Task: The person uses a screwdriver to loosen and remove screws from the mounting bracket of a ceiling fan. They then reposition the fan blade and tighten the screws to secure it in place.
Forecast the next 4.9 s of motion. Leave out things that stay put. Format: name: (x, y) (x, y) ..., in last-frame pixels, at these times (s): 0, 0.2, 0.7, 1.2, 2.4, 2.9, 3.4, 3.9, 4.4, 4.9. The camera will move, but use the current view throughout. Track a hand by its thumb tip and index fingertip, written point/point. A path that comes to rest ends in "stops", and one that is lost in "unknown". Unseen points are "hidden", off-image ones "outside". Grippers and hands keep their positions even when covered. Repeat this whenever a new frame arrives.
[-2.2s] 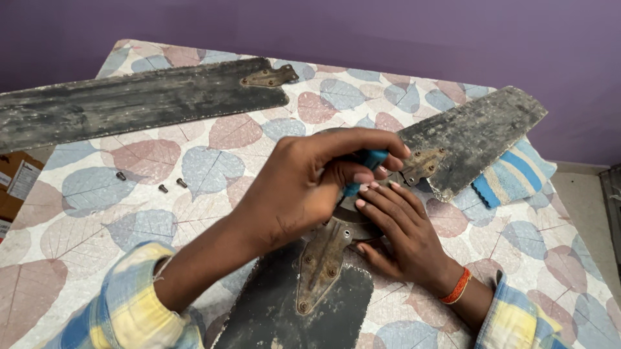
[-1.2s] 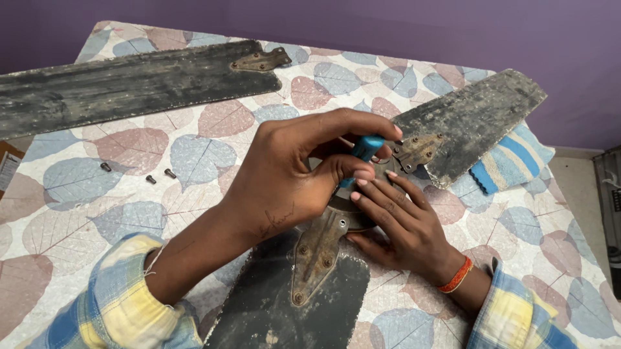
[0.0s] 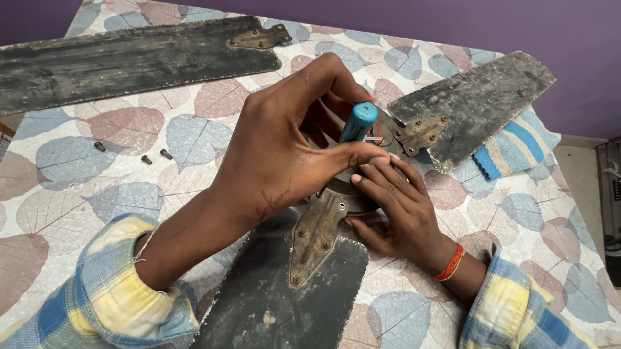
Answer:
blue-handled screwdriver: (349, 138) (344, 136) (349, 127) (356, 130) (357, 136) (355, 132) (356, 127) (349, 154) (357, 145) (355, 138)
left hand: (381, 151)/(359, 108) (383, 145)/(347, 105) (376, 143)/(364, 102) (372, 148)/(381, 106) (376, 157)/(381, 112) (370, 149)/(392, 98) (362, 145)/(396, 74) (344, 143)/(398, 105) (356, 157)/(401, 113) (355, 152)/(401, 98)

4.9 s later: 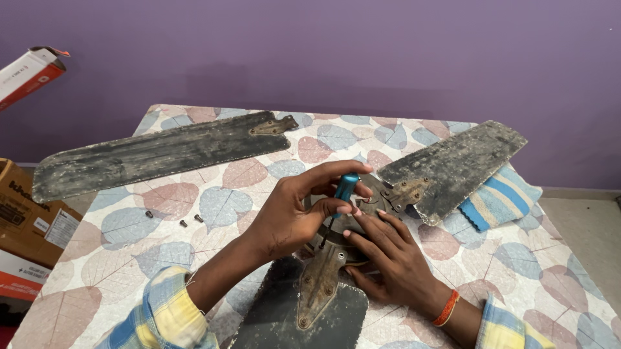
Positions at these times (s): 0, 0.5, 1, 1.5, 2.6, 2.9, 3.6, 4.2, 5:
blue-handled screwdriver: (340, 198) (338, 197) (340, 206) (335, 200) (334, 204) (336, 201) (326, 209) (341, 209) (330, 195)
left hand: (343, 208)/(367, 169) (351, 211)/(365, 170) (357, 223)/(363, 179) (357, 218)/(356, 170) (356, 218)/(358, 173) (354, 212)/(358, 161) (353, 206)/(344, 177) (361, 217)/(364, 172) (332, 198)/(348, 155)
right hand: (346, 270)/(347, 232) (346, 271)/(346, 233) (347, 273)/(347, 234) (347, 273)/(347, 234) (355, 254)/(358, 220) (355, 256)/(357, 225) (355, 255)/(358, 222) (356, 255)/(364, 220) (354, 257)/(350, 232)

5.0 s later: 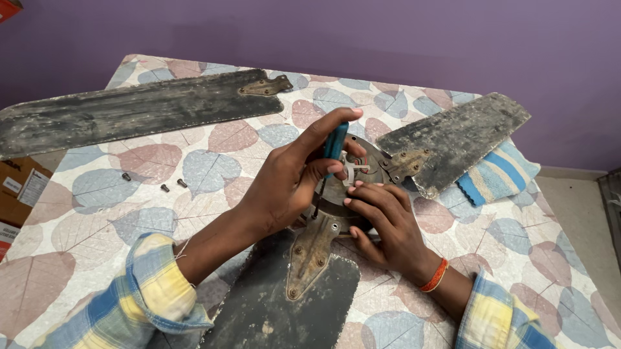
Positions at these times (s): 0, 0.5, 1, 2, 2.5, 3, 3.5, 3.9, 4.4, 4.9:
blue-handled screwdriver: (330, 160) (335, 171) (328, 169) (342, 191) (330, 179) (330, 178) (325, 160) (324, 164) (326, 160) (334, 163)
left hand: (332, 163)/(354, 113) (347, 180)/(364, 133) (334, 179)/(358, 136) (357, 192)/(394, 162) (338, 168)/(365, 138) (333, 165)/(355, 131) (346, 167)/(340, 127) (349, 162)/(335, 124) (347, 160)/(336, 122) (356, 173)/(354, 124)

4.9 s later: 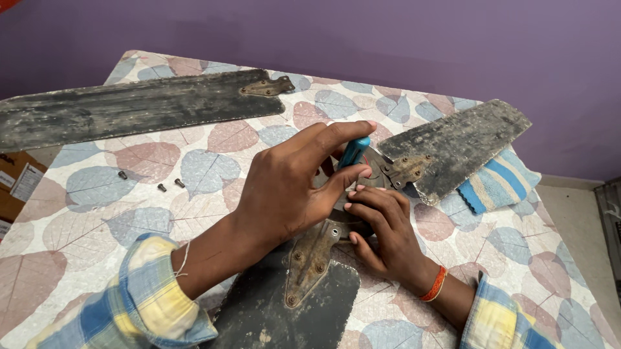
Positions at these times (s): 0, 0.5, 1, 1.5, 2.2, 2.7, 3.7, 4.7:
blue-handled screwdriver: (344, 165) (341, 171) (352, 188) (337, 200) (340, 185) (336, 188) (354, 181) (347, 173)
left hand: (366, 176)/(368, 126) (364, 182)/(360, 121) (361, 203)/(354, 155) (304, 202)/(318, 174) (300, 195)/(318, 172) (299, 195)/(317, 172) (297, 195)/(317, 172) (306, 276)/(317, 275)
right hand: (352, 233)/(350, 206) (367, 228)/(373, 208) (358, 175)/(362, 152) (341, 201)/(349, 169) (370, 164)/(353, 157) (373, 171)/(353, 145) (363, 161)/(397, 144) (354, 153)/(379, 134)

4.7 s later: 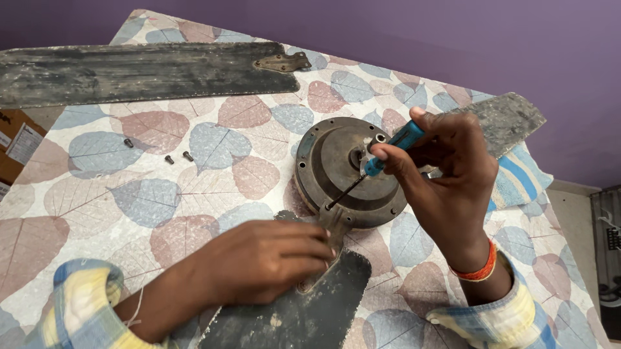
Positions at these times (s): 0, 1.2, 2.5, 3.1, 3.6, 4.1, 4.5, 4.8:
blue-handled screwdriver: (374, 167) (356, 177) (360, 169) (362, 180) (353, 186) (362, 168) (372, 155) (368, 154)
left hand: (315, 269)/(327, 269) (330, 314)/(336, 254) (329, 308)/(337, 249) (326, 310)/(337, 248) (328, 312)/(338, 249) stops
right hand: (384, 146)/(416, 128) (369, 167)/(392, 130) (388, 151)/(392, 126) (397, 166)/(400, 160) (371, 193)/(382, 182) (392, 148)/(386, 125) (406, 134)/(400, 103) (389, 142)/(392, 100)

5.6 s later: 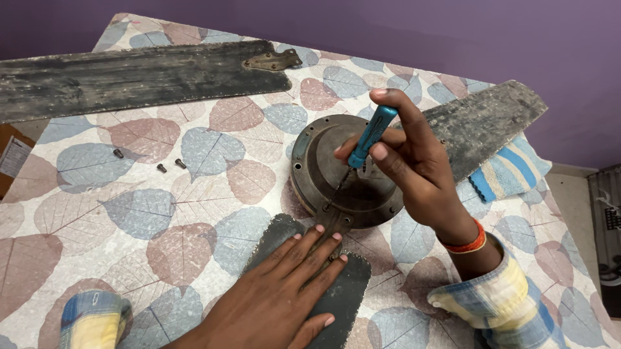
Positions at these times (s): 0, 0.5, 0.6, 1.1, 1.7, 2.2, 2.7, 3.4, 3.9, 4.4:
blue-handled screwdriver: (357, 159) (362, 165) (362, 163) (361, 158) (357, 172) (363, 181) (362, 187) (367, 167) (369, 161) (373, 165)
right hand: (378, 150)/(376, 95) (381, 156)/(382, 114) (380, 151)/(382, 108) (379, 147)/(387, 94) (373, 169)/(378, 122) (378, 175)/(393, 137) (387, 183)/(381, 157) (395, 144)/(394, 108) (400, 142)/(401, 112) (390, 141)/(413, 119)

